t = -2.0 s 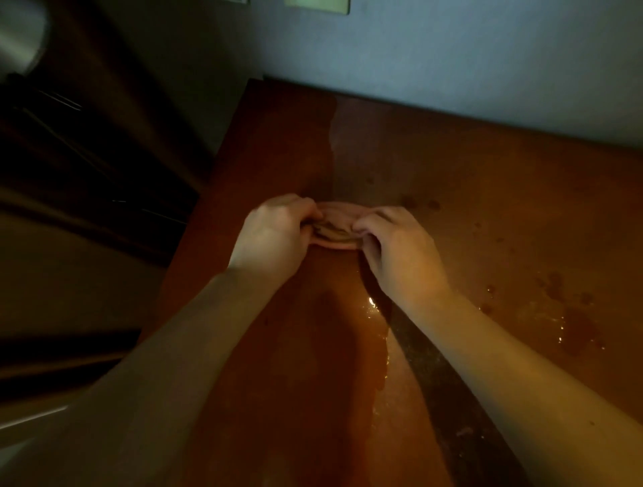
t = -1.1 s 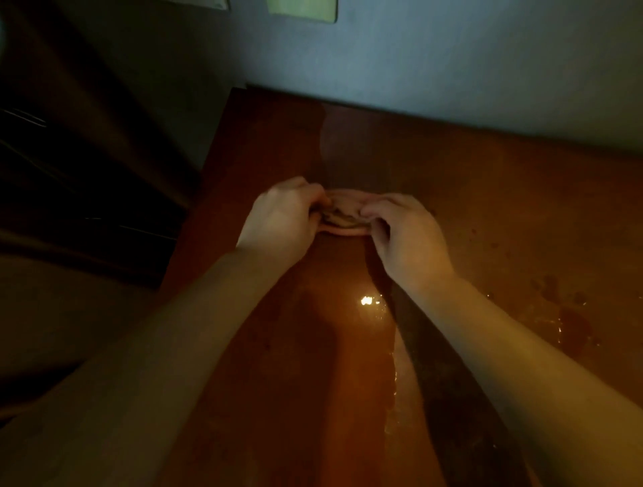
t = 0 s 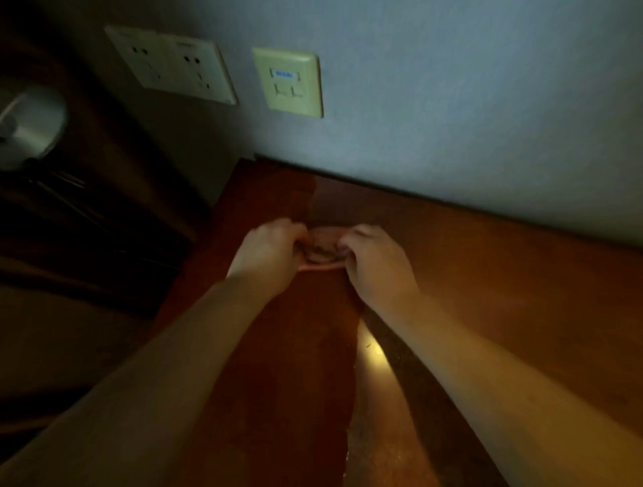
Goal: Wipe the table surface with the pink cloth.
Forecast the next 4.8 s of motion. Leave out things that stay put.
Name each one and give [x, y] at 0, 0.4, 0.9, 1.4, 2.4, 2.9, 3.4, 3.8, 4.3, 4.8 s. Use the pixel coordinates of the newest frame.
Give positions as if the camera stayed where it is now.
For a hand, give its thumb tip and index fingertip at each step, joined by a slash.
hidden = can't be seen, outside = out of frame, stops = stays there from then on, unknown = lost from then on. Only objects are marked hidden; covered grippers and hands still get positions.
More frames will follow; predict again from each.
folded pink cloth: [325, 248] [328, 227] [325, 223] [326, 219] [347, 200] [382, 213] [386, 216] [395, 220] [401, 225] [400, 243]
left hand: [298, 250]/[308, 241] [305, 227]/[313, 215] [300, 220]/[309, 211] [301, 218]/[309, 209] [348, 188]/[351, 178] [379, 209]/[394, 200] [373, 229]/[373, 211] [371, 218]/[385, 203] [374, 227]/[387, 211] [373, 248]/[384, 231]
right hand: [353, 255]/[340, 248] [354, 235]/[342, 228] [349, 232]/[338, 225] [348, 231]/[339, 222] [389, 214]/[379, 206] [450, 225]/[440, 219] [418, 210]/[405, 199] [423, 232]/[415, 213] [430, 236]/[420, 220] [431, 254]/[422, 239]

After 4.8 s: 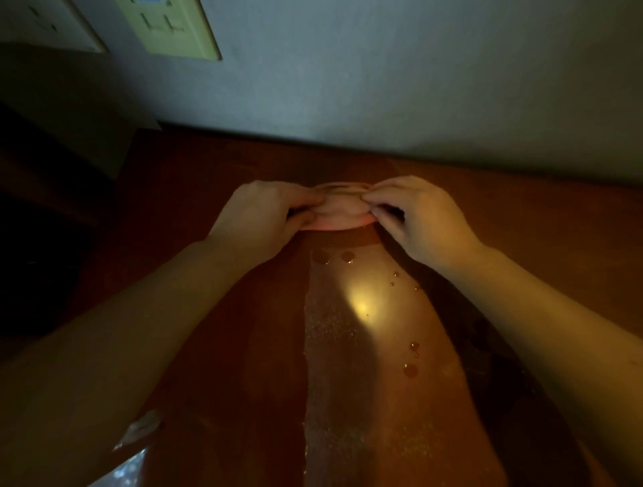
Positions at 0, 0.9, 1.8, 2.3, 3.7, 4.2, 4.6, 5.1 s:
folded pink cloth: [341, 206] [348, 242] [339, 323] [336, 357] [358, 428] [359, 436] [350, 447] [344, 480]
left hand: [311, 216]/[320, 195] [312, 249]/[327, 232] [307, 328]/[316, 304] [302, 366]/[310, 345] [320, 440]/[328, 414] [320, 450]/[334, 428] [309, 461]/[320, 436] outside/[315, 476]
right hand: [376, 214]/[364, 199] [381, 256]/[372, 240] [380, 343]/[366, 324] [378, 375]/[366, 354] [407, 451]/[391, 422] [408, 466]/[394, 435] [400, 476]/[385, 443] outside/[379, 472]

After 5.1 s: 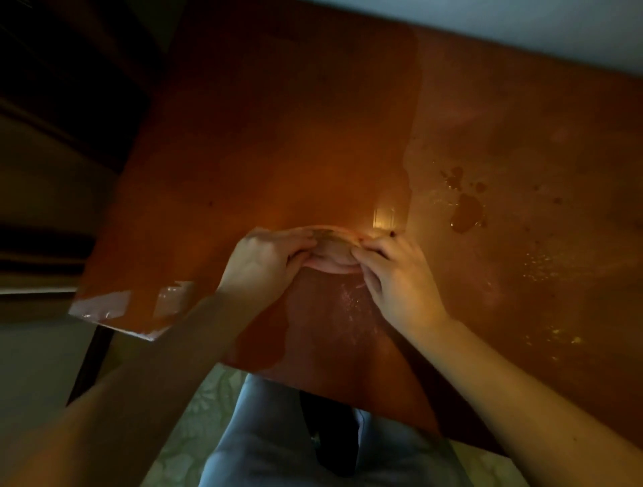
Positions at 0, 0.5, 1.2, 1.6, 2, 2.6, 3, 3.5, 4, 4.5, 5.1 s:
folded pink cloth: [333, 250] [325, 267] [323, 275] [318, 292] [322, 276] [324, 302] [317, 306] [313, 318] [305, 322] [296, 342] [271, 344]
left hand: [301, 256]/[313, 243] [299, 273]/[305, 259] [308, 273]/[317, 257] [299, 285]/[312, 274] [298, 271]/[316, 258] [298, 292]/[308, 279] [289, 302]/[298, 288] [288, 319]/[298, 299] [284, 323]/[289, 303] [280, 346]/[282, 332] [258, 362]/[257, 347]
right hand: [366, 265]/[357, 251] [356, 277]/[346, 267] [353, 278]/[345, 268] [351, 309]/[344, 299] [348, 291]/[339, 277] [353, 310]/[343, 300] [345, 304]/[333, 296] [340, 316]/[329, 308] [334, 316]/[319, 311] [334, 329]/[318, 326] [297, 314]/[278, 322]

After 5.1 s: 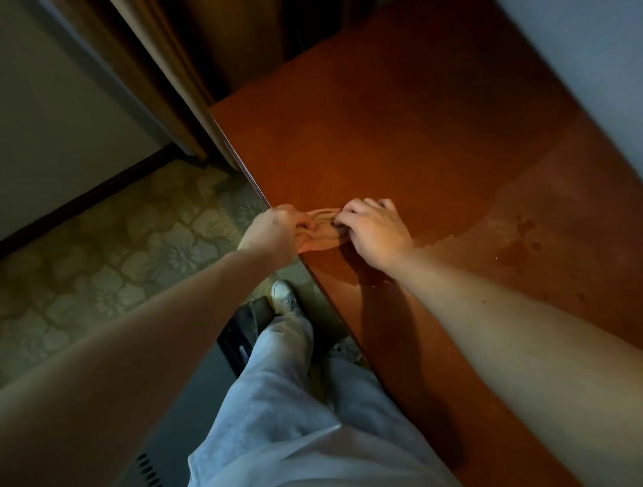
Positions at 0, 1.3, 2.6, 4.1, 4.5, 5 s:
folded pink cloth: [320, 230] [376, 305] [377, 300] [405, 294] [414, 286] [430, 270]
left hand: [306, 234]/[310, 224] [384, 316]/[371, 318] [371, 280]/[385, 294] [393, 288]/[412, 283] [397, 273]/[409, 274] [424, 260]/[427, 260]
right hand: [353, 225]/[335, 221] [380, 281]/[371, 286] [361, 315]/[377, 299] [413, 320]/[414, 312] [421, 311]/[419, 306] [438, 295]/[435, 288]

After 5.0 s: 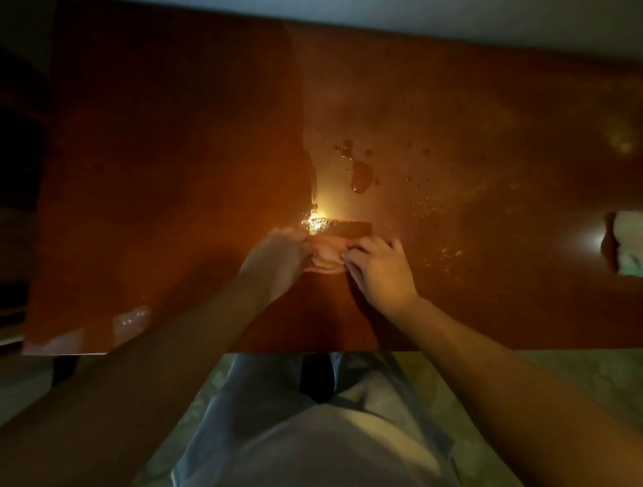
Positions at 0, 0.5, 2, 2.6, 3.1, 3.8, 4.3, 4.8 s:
folded pink cloth: [327, 254] [336, 227] [346, 183] [341, 182] [337, 180] [326, 136] [325, 128] [329, 121]
left hand: [314, 256]/[317, 251] [319, 240]/[322, 231] [331, 184]/[331, 179] [327, 188]/[327, 182] [323, 183]/[325, 179] [304, 146]/[304, 141] [306, 133]/[307, 126] [310, 133]/[314, 121]
right hand: [350, 263]/[344, 259] [359, 234]/[353, 228] [368, 188]/[360, 183] [362, 187]/[354, 184] [359, 186]/[352, 184] [348, 143]/[339, 134] [346, 143]/[338, 124] [349, 127]/[342, 117]

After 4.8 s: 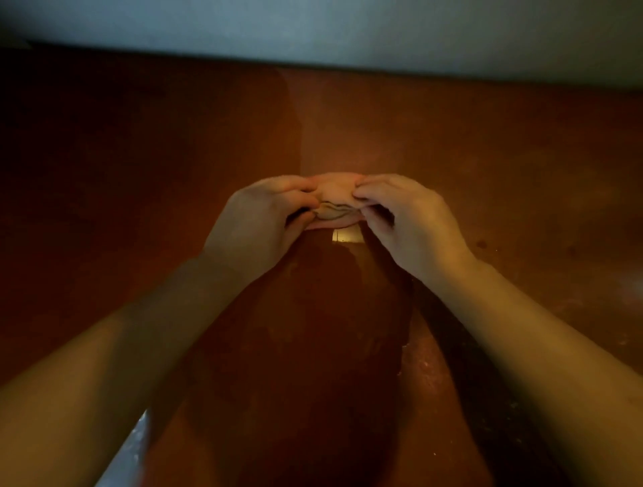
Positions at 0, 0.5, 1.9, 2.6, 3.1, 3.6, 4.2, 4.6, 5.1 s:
folded pink cloth: [336, 200] [335, 182] [337, 133] [324, 142] [304, 117] [313, 97] [335, 90] [372, 98] [406, 101]
left hand: [308, 217]/[314, 200] [308, 196]/[314, 181] [313, 141]/[317, 132] [300, 155]/[303, 143] [282, 128]/[284, 119] [291, 92]/[296, 83] [337, 95]/[335, 65] [368, 97]/[378, 73] [399, 95]/[418, 81]
right hand: [366, 209]/[356, 193] [362, 196]/[353, 183] [360, 147]/[351, 135] [350, 158]/[339, 147] [329, 133]/[319, 121] [327, 126]/[322, 105] [356, 114]/[347, 109] [441, 114]/[430, 106] [471, 88]/[460, 74]

